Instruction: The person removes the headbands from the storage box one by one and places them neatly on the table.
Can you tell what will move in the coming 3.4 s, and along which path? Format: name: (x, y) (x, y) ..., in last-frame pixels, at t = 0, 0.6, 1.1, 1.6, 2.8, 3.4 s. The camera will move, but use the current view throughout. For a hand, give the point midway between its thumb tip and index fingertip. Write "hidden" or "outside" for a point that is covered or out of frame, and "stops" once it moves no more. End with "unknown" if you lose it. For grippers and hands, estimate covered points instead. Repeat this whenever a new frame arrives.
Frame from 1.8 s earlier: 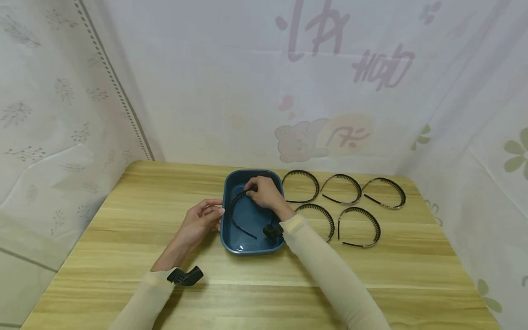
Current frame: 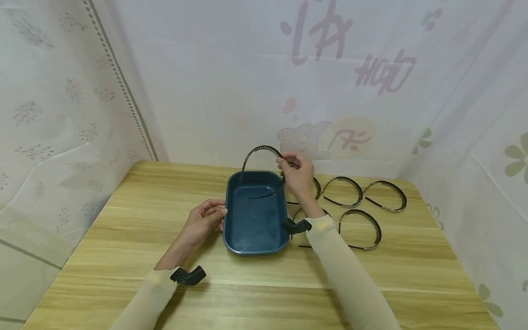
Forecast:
black toothed headband: (264, 171) (284, 168) (305, 173) (333, 177) (393, 213) (409, 233)
right hand: (273, 157) (295, 157) (319, 160) (347, 169) (410, 212) (426, 234)

